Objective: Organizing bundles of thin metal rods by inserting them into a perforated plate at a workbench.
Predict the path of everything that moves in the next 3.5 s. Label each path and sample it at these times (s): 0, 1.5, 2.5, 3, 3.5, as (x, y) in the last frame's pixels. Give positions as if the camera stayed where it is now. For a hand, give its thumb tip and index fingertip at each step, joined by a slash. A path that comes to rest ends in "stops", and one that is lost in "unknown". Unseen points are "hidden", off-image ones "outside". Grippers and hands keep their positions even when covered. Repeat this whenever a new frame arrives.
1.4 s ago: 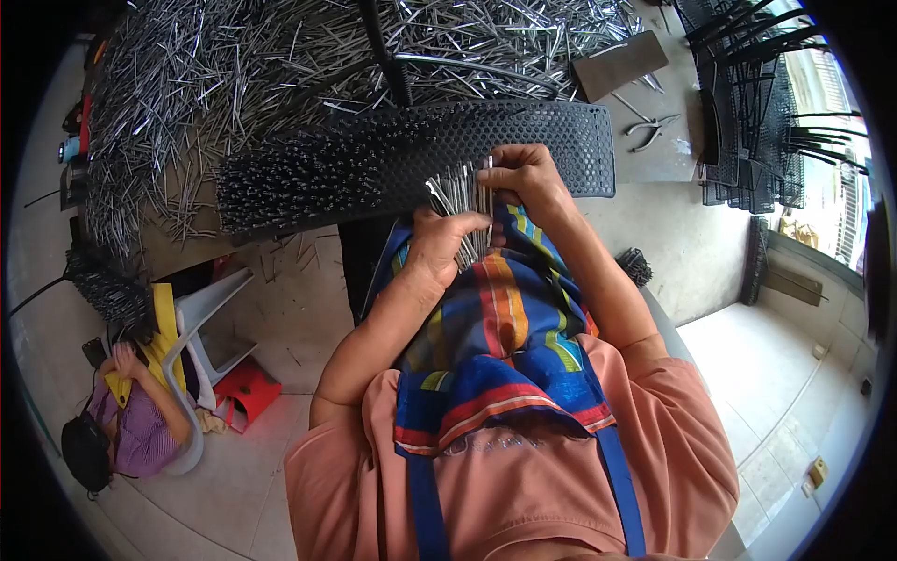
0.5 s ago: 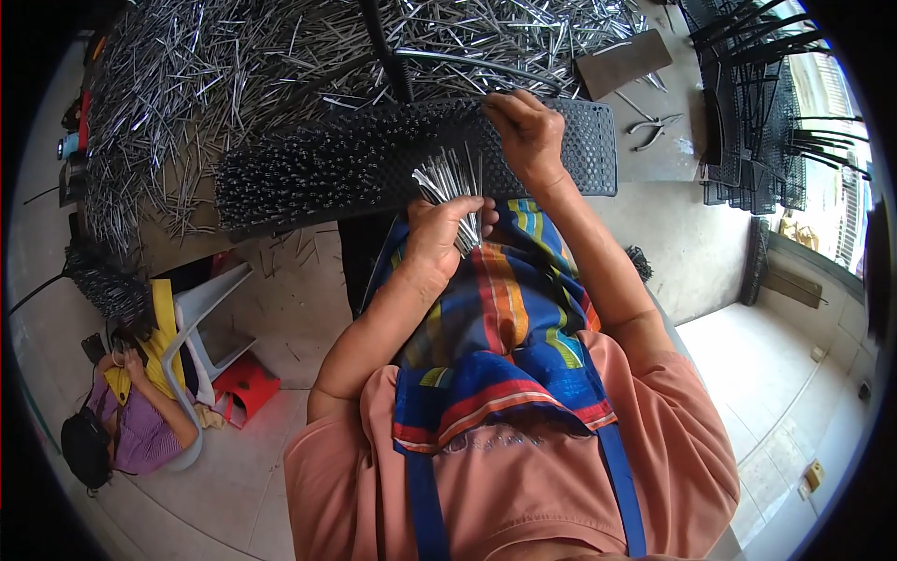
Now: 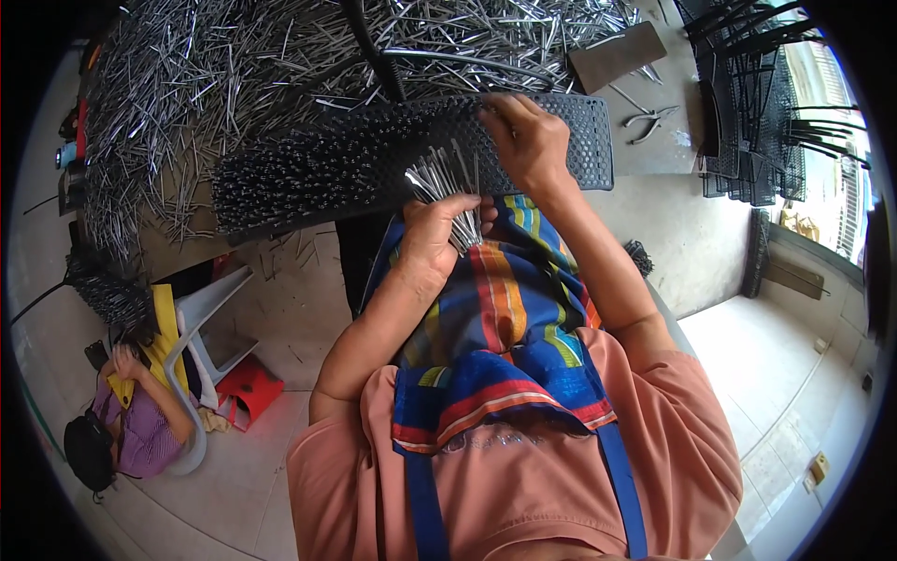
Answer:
bundle of thin metal rods: (451, 191) (461, 200) (458, 201) (442, 210) (442, 209)
left hand: (474, 198)/(472, 187) (485, 211)/(483, 198) (481, 210)/(479, 188) (470, 218)/(464, 204) (469, 220)/(466, 205)
right hand: (487, 113)/(489, 101) (509, 102)/(511, 94) (472, 182)/(478, 180) (472, 108)/(474, 100) (469, 119)/(469, 110)

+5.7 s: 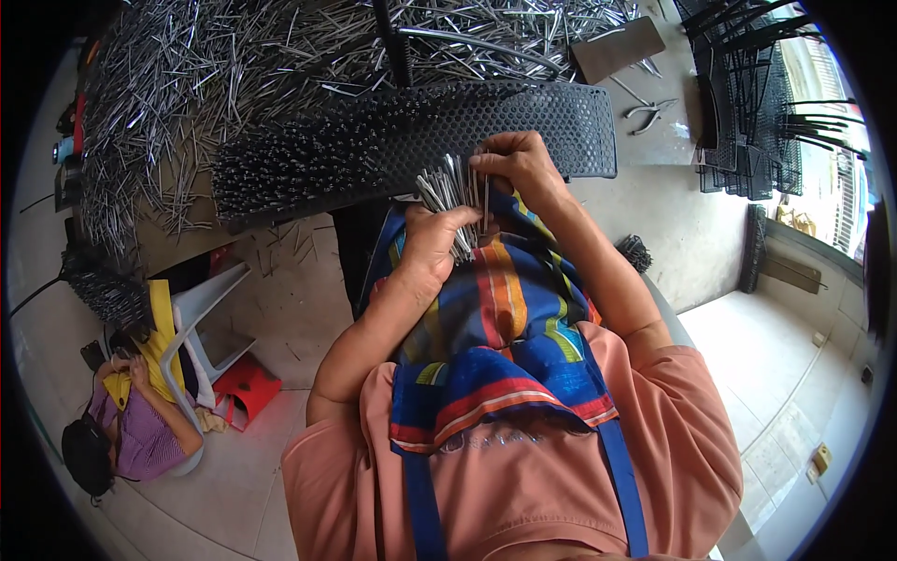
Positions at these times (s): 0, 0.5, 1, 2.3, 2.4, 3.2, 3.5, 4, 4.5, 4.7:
right hand: (473, 160)/(477, 167) (499, 95)/(500, 88) (484, 95)/(487, 84) (509, 139)/(513, 142) (515, 132)/(517, 136) (499, 102)/(502, 94) (496, 100)/(500, 90) (504, 94)/(505, 86) (499, 98)/(500, 86) (503, 103)/(504, 88)

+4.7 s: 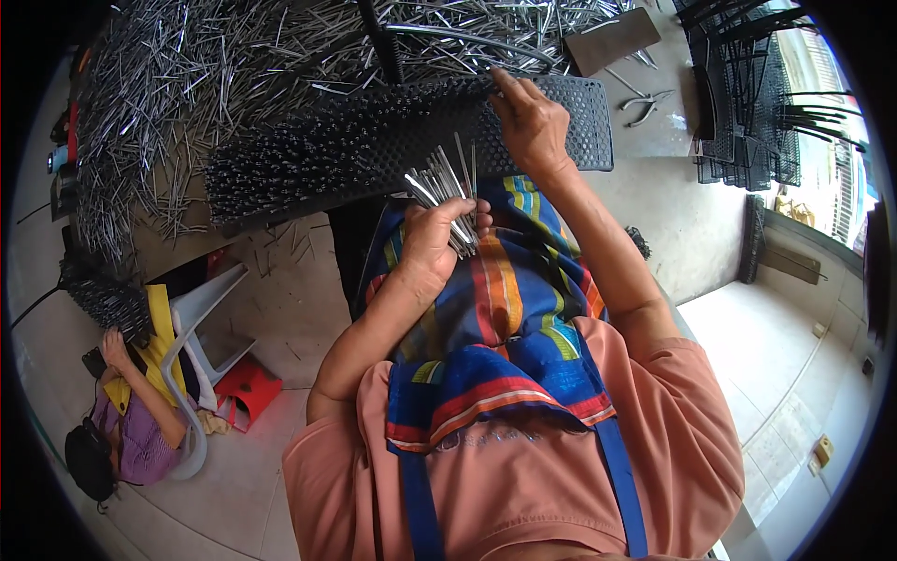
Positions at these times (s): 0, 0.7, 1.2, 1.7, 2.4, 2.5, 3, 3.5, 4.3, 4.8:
bundle of thin metal rods: (446, 194) (428, 203) (433, 201) (431, 201) (438, 202) (439, 202) (440, 200) (441, 197) (436, 200) (443, 195)
right hand: (496, 97)/(497, 83) (487, 105)/(490, 100) (454, 108)/(457, 97) (451, 102)/(455, 94) (483, 96)/(487, 86) (480, 98)/(484, 88) (471, 110)/(472, 99) (469, 146)/(474, 147) (519, 96)/(521, 92) (490, 117)/(489, 100)

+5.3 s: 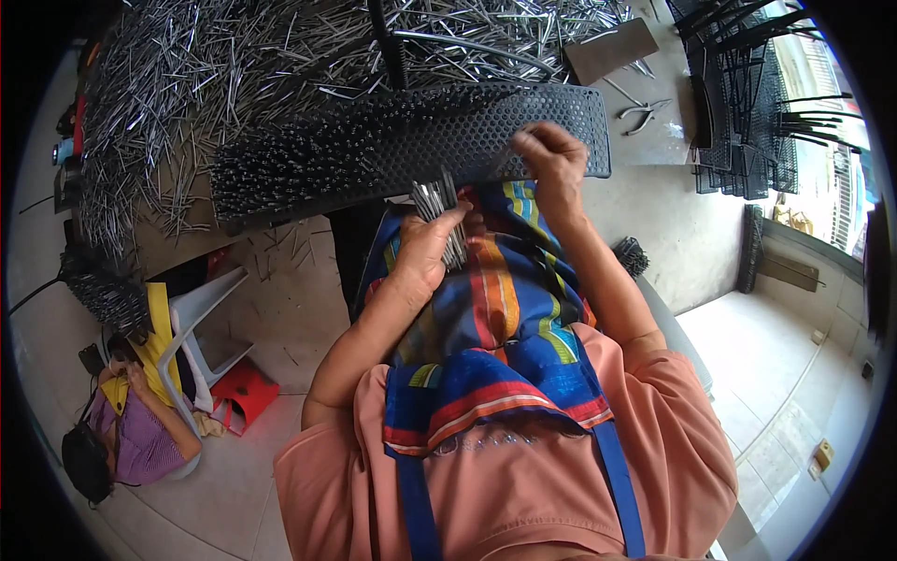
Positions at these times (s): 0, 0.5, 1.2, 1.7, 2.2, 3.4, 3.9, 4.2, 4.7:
left hand: (468, 212)/(467, 199) (470, 226)/(475, 211) (466, 213)/(471, 198) (470, 213)/(472, 196) (449, 205)/(455, 192) (453, 202)/(457, 188) stops
right hand: (515, 139)/(515, 139) (501, 108)/(503, 100) (498, 103)/(498, 90) (463, 180)/(474, 189) (464, 116)/(463, 106) (444, 118)/(442, 104) (458, 126)/(457, 116) (461, 162)/(463, 166) (488, 104)/(492, 97)

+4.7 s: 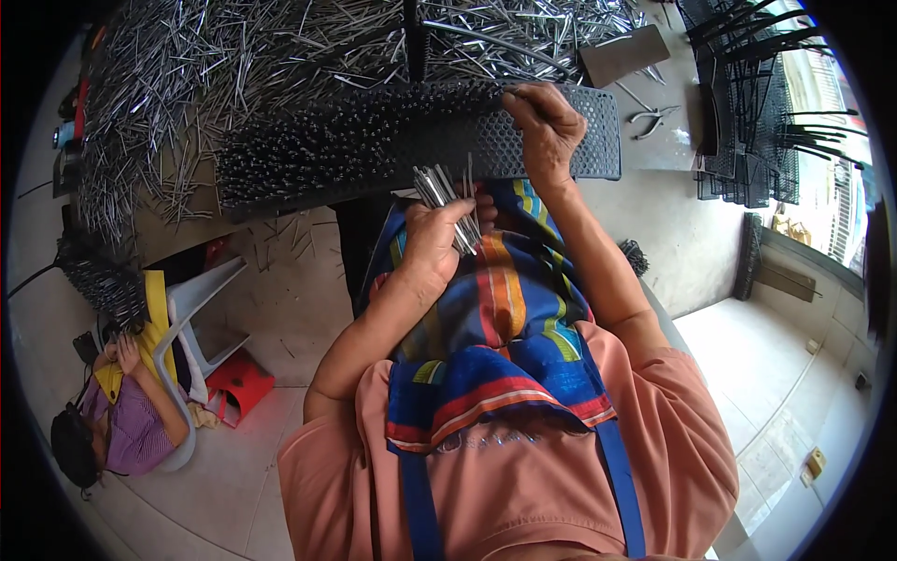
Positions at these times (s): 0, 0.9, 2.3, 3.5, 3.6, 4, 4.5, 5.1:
bundle of thin metal rods: (446, 199) (450, 191) (457, 211) (452, 199) (453, 201) (428, 211) (433, 203) (433, 194)
left hand: (472, 200)/(476, 186) (473, 189)/(475, 176) (477, 222)/(483, 207) (476, 205)/(476, 188) (478, 207)/(479, 189) (450, 210)/(453, 196) (457, 205)/(459, 188) (458, 199)/(460, 187)
right hand: (507, 101)/(512, 95) (494, 119)/(494, 105) (536, 113)/(541, 108) (499, 135)/(501, 130) (482, 165)/(485, 166) (480, 118)/(484, 113) (457, 120)/(459, 111) (439, 115)/(446, 109)

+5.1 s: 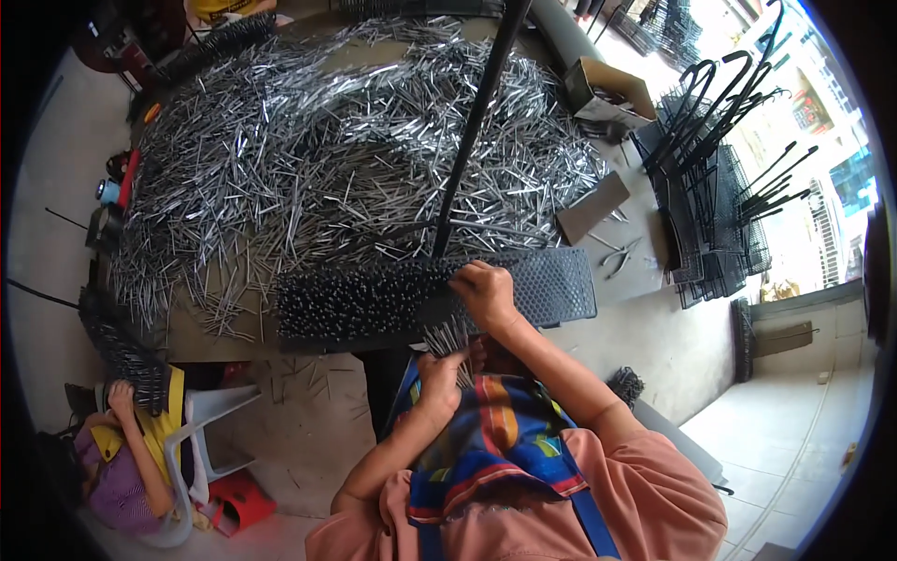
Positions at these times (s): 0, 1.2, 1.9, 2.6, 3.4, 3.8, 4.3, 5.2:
right hand: (454, 282)/(459, 278) (479, 286)/(481, 281) (472, 288)/(471, 280) (480, 326)/(482, 327) (498, 279)/(503, 274) (480, 289)/(484, 283) (496, 294)/(494, 281) (491, 308)/(493, 310)

